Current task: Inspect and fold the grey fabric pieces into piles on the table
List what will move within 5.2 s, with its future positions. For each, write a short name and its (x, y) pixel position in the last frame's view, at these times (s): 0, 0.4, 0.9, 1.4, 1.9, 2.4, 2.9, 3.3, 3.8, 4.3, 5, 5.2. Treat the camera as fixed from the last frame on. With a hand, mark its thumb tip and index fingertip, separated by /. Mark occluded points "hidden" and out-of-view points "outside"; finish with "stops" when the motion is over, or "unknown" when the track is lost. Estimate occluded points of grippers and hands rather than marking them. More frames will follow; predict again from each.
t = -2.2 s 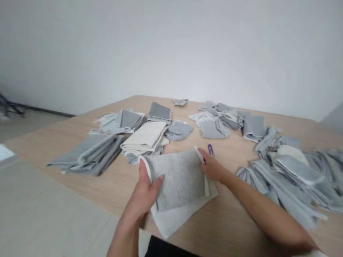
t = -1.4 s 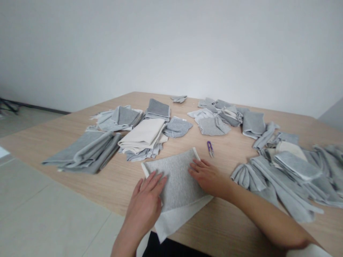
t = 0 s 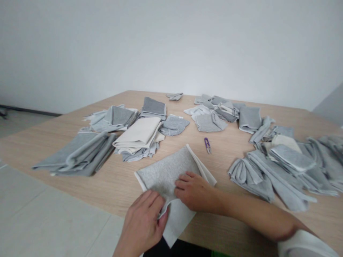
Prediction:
grey fabric piece with white edges: (171, 186) (173, 185) (175, 187) (175, 186) (177, 177) (174, 167) (173, 168) (174, 170) (173, 179) (175, 180) (179, 182) (181, 187)
left hand: (166, 208)/(164, 212) (171, 218)/(172, 212) (174, 218)/(179, 211) (179, 226)/(185, 213) (167, 202)/(171, 201) (170, 187)/(170, 181) (168, 203)/(158, 189) (165, 200)/(163, 189) (160, 200)/(159, 199) (157, 201)/(158, 195) (157, 199)/(155, 189) (159, 195)/(153, 180)
right hand: (180, 196)/(180, 197) (181, 203)/(186, 193) (193, 169)/(192, 166) (197, 159)/(193, 152) (201, 158)/(197, 154) (177, 189)/(175, 182) (176, 184)/(175, 185) (174, 193)/(178, 193) (181, 163)/(183, 161) (186, 146)/(187, 142) (193, 150)/(193, 149) (191, 158)/(193, 156)

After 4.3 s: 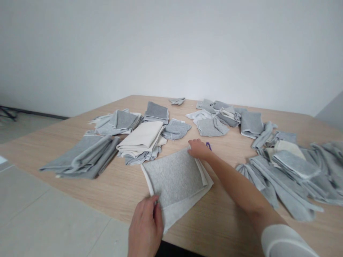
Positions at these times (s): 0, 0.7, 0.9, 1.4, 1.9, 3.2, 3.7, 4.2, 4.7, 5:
grey fabric piece with white edges: (177, 184) (180, 186) (182, 192) (189, 219) (184, 216) (179, 195) (181, 199) (173, 184) (174, 192) (177, 190)
left hand: (158, 206)/(159, 199) (158, 204)/(156, 193) (160, 200)/(155, 184) (176, 204)/(174, 176) (159, 194)/(158, 186) (138, 184)/(130, 181) (144, 177)/(138, 175) (128, 174)/(116, 171) (121, 206)/(107, 215) (124, 207)/(110, 218)
right hand: (188, 151)/(189, 146) (194, 154)/(194, 153) (193, 163)/(194, 161) (190, 205)/(189, 206) (201, 180)/(203, 178) (209, 141)/(205, 139) (206, 150)/(200, 144) (210, 143)/(206, 140) (225, 176)/(219, 175) (234, 182)/(224, 183)

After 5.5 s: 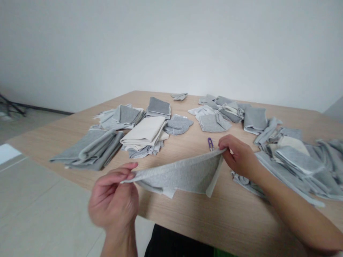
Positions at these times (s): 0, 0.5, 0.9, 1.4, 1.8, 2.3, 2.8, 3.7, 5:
grey fabric piece with white edges: (180, 176) (185, 163) (190, 196) (189, 197) (189, 193) (188, 187) (188, 185) (187, 184) (194, 160)
left hand: (137, 173)/(127, 178) (129, 166)/(118, 172) (148, 194)/(154, 198) (151, 213)/(164, 203) (147, 222)/(167, 202) (148, 216)/(164, 194) (145, 210)/(160, 190) (151, 203)/(158, 189) (179, 179)/(177, 162)
right hand: (225, 150)/(221, 151) (245, 173)/(241, 173) (236, 225)/(237, 229) (229, 225)/(220, 218) (232, 212)/(212, 199) (223, 199)/(207, 183) (218, 191)/(207, 182) (219, 192)/(212, 184) (216, 174)/(223, 169)

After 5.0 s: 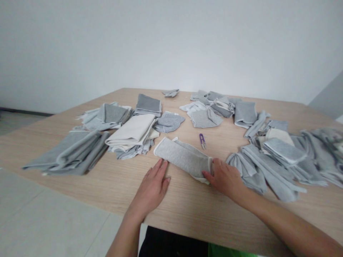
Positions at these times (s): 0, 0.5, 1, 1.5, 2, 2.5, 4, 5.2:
grey fabric piece with white edges: (184, 158) (180, 168) (181, 176) (181, 181) (181, 181) (182, 179) (177, 175) (179, 189)
left hand: (168, 178)/(167, 161) (176, 181)/(170, 166) (169, 182)/(174, 165) (182, 200)/(180, 173) (181, 198)/(178, 172) (179, 195)/(176, 171) (170, 184)/(174, 174) (176, 185)/(179, 178)
right hand: (206, 170)/(213, 165) (194, 218)/(188, 187) (194, 232)/(182, 207) (181, 168)/(179, 155) (181, 156)/(188, 149) (185, 153)/(186, 153) (183, 148)/(185, 146) (180, 154)/(179, 153)

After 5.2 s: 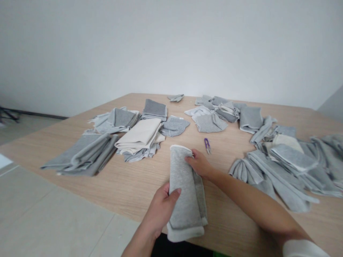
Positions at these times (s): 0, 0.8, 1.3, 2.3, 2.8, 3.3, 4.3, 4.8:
grey fabric piece with white edges: (185, 193) (175, 184) (178, 181) (146, 145) (137, 135) stops
left hand: (183, 189)/(185, 182) (169, 182)/(171, 173) (170, 179)/(172, 169) (167, 182)/(167, 177) (169, 184)/(168, 179) (169, 184)/(169, 178) unknown
right hand: (186, 158)/(185, 157) (189, 169)/(179, 176) (179, 167)/(178, 164) unknown

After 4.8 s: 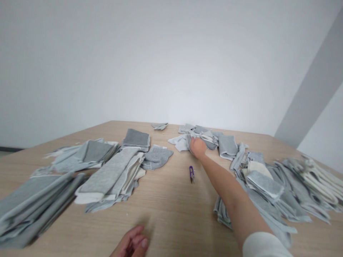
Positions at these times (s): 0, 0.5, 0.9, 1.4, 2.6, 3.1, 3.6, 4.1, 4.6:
long thin grey fabric piece: (194, 149) (195, 150) outside outside (159, 240) (177, 239) (181, 229) (163, 247) (147, 245)

